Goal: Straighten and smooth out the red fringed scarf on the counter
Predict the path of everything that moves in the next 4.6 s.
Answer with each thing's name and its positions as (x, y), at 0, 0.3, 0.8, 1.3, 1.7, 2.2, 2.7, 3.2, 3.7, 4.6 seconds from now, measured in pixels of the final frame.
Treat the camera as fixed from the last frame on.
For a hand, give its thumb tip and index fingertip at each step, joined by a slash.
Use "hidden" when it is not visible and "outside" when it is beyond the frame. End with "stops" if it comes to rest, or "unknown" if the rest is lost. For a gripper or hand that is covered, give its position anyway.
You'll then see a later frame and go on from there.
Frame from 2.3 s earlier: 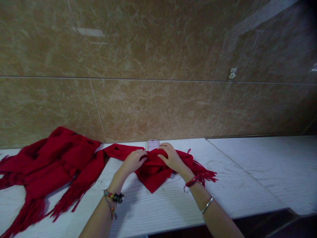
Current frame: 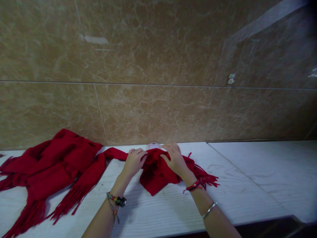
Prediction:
red fringed scarf: (156, 169) (158, 168) (158, 168) (156, 165) (151, 163) (163, 127) (155, 173) (168, 173) (167, 165) (160, 166)
left hand: (146, 155)/(149, 155) (147, 154)/(149, 154) (146, 157)/(148, 155) (135, 147)/(137, 146) (108, 146)/(108, 148) (103, 131)/(102, 133) (114, 161)/(117, 160) (151, 175)/(155, 173) (152, 174)/(151, 174) (147, 163)/(148, 164)
right hand: (162, 154)/(160, 149) (166, 150)/(164, 153) (171, 148)/(169, 150) (176, 175)/(173, 154) (185, 155)/(183, 157) (203, 115)/(200, 116) (189, 185)/(181, 171) (199, 171)/(188, 164) (199, 156)/(194, 154) (170, 153)/(168, 153)

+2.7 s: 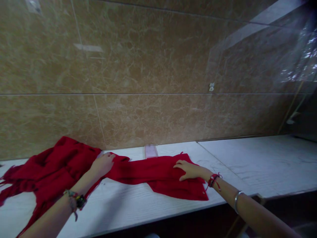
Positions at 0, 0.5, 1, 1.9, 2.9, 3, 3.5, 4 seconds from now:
red fringed scarf: (151, 171) (162, 170) (161, 163) (155, 164) (153, 166) (152, 164) (151, 167) (153, 167)
left hand: (115, 162)/(117, 161) (147, 173)/(151, 171) (149, 172)/(148, 172) (144, 162)/(144, 163) (145, 163)/(147, 163) (143, 162)/(145, 162) (146, 162)/(148, 162) (147, 163)/(149, 163)
right hand: (180, 178)/(173, 167) (188, 166)/(179, 161) (188, 153)/(184, 152) (163, 153)/(161, 153) (154, 161)/(153, 161) (157, 157)/(156, 159) (152, 164)/(149, 159) (155, 162)/(154, 163)

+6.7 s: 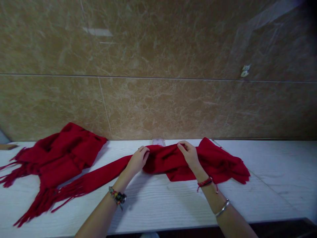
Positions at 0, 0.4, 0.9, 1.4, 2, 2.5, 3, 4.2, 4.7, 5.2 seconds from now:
red fringed scarf: (164, 161) (164, 172) (167, 163) (169, 163) (167, 175) (170, 169) (172, 172) (173, 161) (172, 166) (174, 178)
left hand: (148, 153)/(151, 154) (154, 157)/(156, 158) (149, 155)/(152, 156) (146, 153)/(145, 158) (153, 161)/(156, 162) (151, 157)/(149, 159) (153, 159)/(154, 161) (148, 152)/(149, 153) (145, 153)/(146, 153) (149, 155)/(147, 153)
right hand: (178, 144)/(177, 146) (163, 160)/(160, 153) (176, 148)/(174, 144) (174, 147)/(171, 150) (161, 162)/(157, 157) (169, 151)/(169, 155) (163, 156)/(159, 148) (178, 144)/(176, 145) (173, 148)/(169, 143) (162, 157)/(158, 157)

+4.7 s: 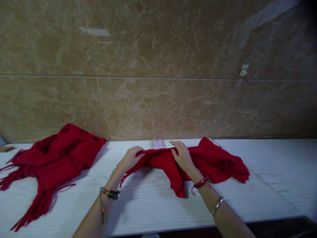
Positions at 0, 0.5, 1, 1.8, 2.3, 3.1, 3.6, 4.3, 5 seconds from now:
red fringed scarf: (172, 167) (175, 179) (175, 180) (174, 173) (176, 177) (178, 167) (179, 175) (185, 172) (200, 159)
left hand: (145, 153)/(146, 154) (149, 155)/(147, 153) (154, 158)/(152, 155) (156, 161)/(155, 150) (156, 159)/(155, 144) (142, 152)/(142, 141) (152, 154)/(152, 144) (161, 161)/(155, 144) (154, 156)/(151, 145)
right hand: (173, 148)/(169, 143) (162, 157)/(159, 157) (159, 160)/(156, 152) (169, 148)/(167, 149) (162, 158)/(158, 155) (180, 146)/(178, 144) (165, 154)/(162, 154) (165, 157)/(160, 152) (176, 152)/(172, 149)

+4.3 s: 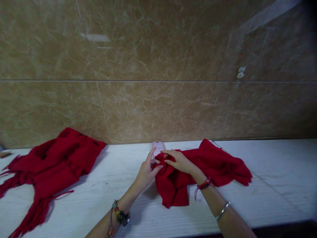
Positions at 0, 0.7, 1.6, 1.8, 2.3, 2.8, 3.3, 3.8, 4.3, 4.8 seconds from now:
red fringed scarf: (186, 176) (201, 162) (192, 167) (191, 152) (162, 158) (174, 176) (171, 171) (172, 178) (170, 171) (171, 172)
left hand: (161, 165)/(155, 147) (154, 159)/(151, 148) (142, 154)/(145, 154) (137, 128)/(139, 132) (112, 123)/(111, 124) (152, 144)/(153, 147) (143, 149)/(142, 154) (155, 156)/(155, 160) (129, 146)/(130, 149) (156, 160)/(157, 158)
right hand: (165, 160)/(160, 155) (176, 155)/(173, 152) (178, 147)/(180, 146) (189, 122)/(190, 121) (182, 127)/(181, 126) (165, 164)/(161, 155) (175, 155)/(173, 156) (165, 163)/(162, 153) (179, 155)/(177, 154) (184, 148)/(185, 148)

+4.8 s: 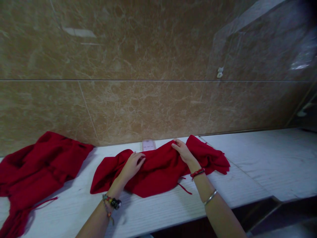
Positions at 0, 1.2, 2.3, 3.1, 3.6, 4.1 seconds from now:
red fringed scarf: (159, 169) (160, 168) (165, 175) (169, 177) (169, 169) (169, 171)
left hand: (145, 159)/(146, 157) (136, 155)/(139, 154) (143, 157)/(144, 160) (145, 160)/(147, 161) (141, 161)/(144, 156) (138, 158)/(142, 156)
right hand: (170, 145)/(172, 145) (172, 141)/(171, 141) (152, 165)/(149, 153) (151, 168)/(147, 153) (164, 149)/(164, 150) (158, 155)/(156, 155)

